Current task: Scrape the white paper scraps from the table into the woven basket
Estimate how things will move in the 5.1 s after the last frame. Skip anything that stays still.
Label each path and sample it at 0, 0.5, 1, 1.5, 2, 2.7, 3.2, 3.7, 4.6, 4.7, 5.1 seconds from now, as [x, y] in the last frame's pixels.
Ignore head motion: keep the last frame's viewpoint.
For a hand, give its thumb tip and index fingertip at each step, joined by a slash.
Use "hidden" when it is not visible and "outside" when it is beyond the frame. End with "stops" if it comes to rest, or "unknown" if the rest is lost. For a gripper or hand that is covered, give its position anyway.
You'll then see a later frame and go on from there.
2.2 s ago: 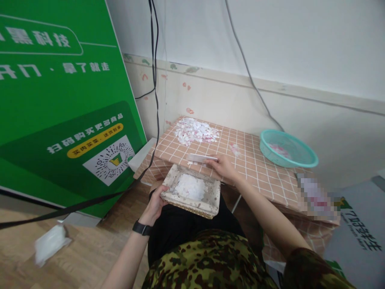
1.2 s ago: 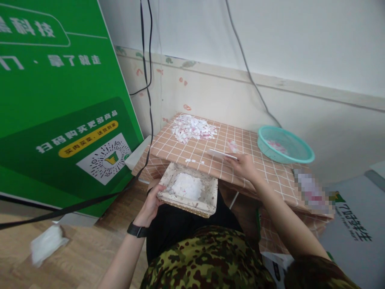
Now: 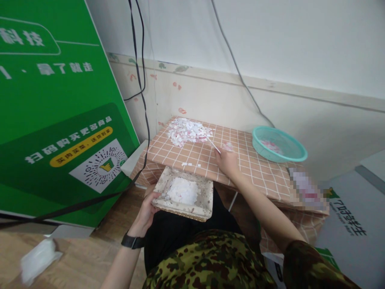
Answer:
square woven basket: [183, 193] [184, 193] [184, 194] [183, 194] [184, 192] [184, 195] [187, 200] stops
white plastic scraper card: [214, 146] [207, 151] [208, 147] [210, 154] [191, 167] [222, 138] [217, 138] [216, 139] [214, 141] stops
left hand: [161, 194]/[164, 191] [161, 194]/[164, 191] [162, 194]/[164, 192] [161, 194]/[164, 192] [160, 192]/[163, 189] [162, 197]/[165, 193] [165, 203]/[168, 194] stops
right hand: [217, 151]/[215, 151] [211, 157]/[208, 152] [213, 156]/[211, 153] [214, 158]/[212, 157] [197, 170]/[194, 173] [222, 138]/[225, 148] [220, 140]/[222, 147] [219, 140]/[222, 148] [217, 143]/[219, 149] stops

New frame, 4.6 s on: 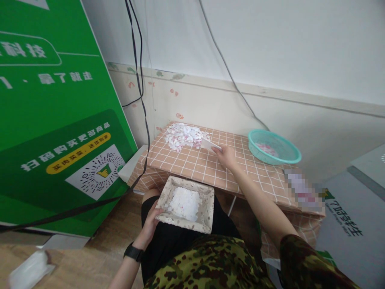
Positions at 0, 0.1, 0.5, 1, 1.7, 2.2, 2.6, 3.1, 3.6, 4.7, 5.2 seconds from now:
white plastic scraper card: [210, 144] [209, 145] [210, 147] [210, 150] [212, 148] [207, 149] [211, 148] [211, 149] [209, 148] [210, 151] [209, 155]

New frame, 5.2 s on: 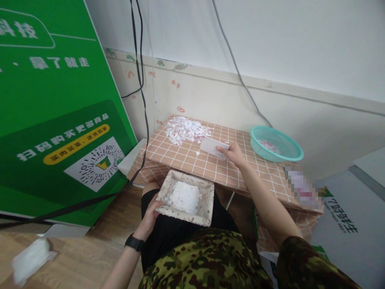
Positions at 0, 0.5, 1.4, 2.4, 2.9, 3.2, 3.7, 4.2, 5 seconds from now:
square woven basket: [186, 198] [188, 194] [190, 193] [205, 206] [211, 208] [217, 212] [224, 216] [224, 219] [217, 211]
white plastic scraper card: [210, 150] [209, 154] [205, 163] [187, 154] [206, 150] [203, 151] [216, 145] [226, 144] [225, 137]
left hand: [164, 200]/[167, 191] [165, 194]/[168, 188] [165, 190]/[169, 188] [180, 201]/[182, 191] [186, 200]/[190, 190] [191, 205]/[194, 193] [197, 214]/[201, 200] [194, 216]/[200, 201] [189, 209]/[193, 194]

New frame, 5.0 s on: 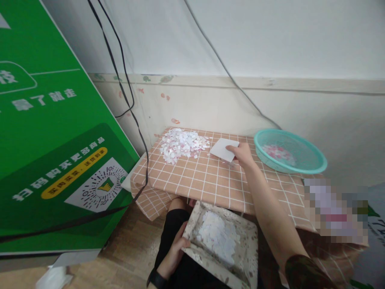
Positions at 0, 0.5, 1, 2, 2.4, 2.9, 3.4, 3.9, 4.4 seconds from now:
white plastic scraper card: [224, 149] [223, 152] [228, 152] [213, 154] [217, 152] [215, 154] [213, 153] [211, 155] [209, 156]
right hand: [227, 148]/[227, 148] [226, 150]/[226, 149] [231, 150]/[230, 149] [216, 153]/[215, 151] [219, 151]/[219, 150] [217, 153]/[218, 152] [214, 151]/[214, 151] [214, 154]/[214, 152] [211, 155]/[211, 154]

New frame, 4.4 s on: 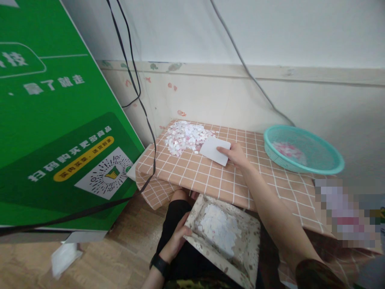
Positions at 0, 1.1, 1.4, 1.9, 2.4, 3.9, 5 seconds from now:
square woven basket: [223, 234] [224, 235] [222, 234] [192, 215] [190, 215] [204, 221] [204, 220]
white plastic scraper card: [215, 150] [206, 155] [205, 156] [202, 161] [200, 170] [245, 145] [212, 143]
left hand: [190, 232]/[197, 212] [190, 232]/[197, 213] [189, 228]/[196, 212] [163, 212]/[164, 212] [161, 211]/[163, 210] [178, 215]/[181, 205] [178, 216]/[181, 204]
right hand: [217, 149]/[217, 148] [208, 155]/[210, 157] [207, 155]/[209, 159] [205, 162]/[209, 165] [204, 173]/[205, 172] [246, 147]/[248, 153] [216, 146]/[218, 151]

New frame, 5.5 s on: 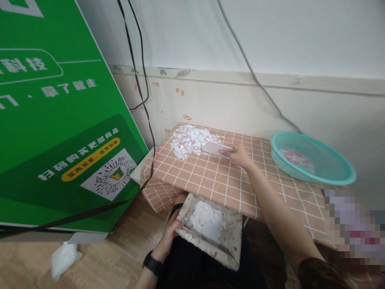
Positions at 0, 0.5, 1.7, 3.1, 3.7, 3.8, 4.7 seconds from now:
square woven basket: [211, 228] [210, 229] [211, 228] [200, 223] [205, 228] stops
white plastic scraper card: [217, 149] [220, 154] [216, 157] [206, 161] [232, 172] [247, 171] [228, 157]
left hand: [182, 223]/[186, 210] [182, 223]/[186, 211] [181, 223]/[186, 210] [173, 219]/[174, 219] [179, 222]/[183, 213] [179, 221]/[183, 214] [180, 218]/[183, 209]
right hand: [222, 151]/[227, 156] [224, 154]/[228, 157] [219, 158]/[223, 160] [211, 163]/[207, 148] [234, 172]/[236, 157] [250, 172]/[253, 157] [232, 157]/[225, 145]

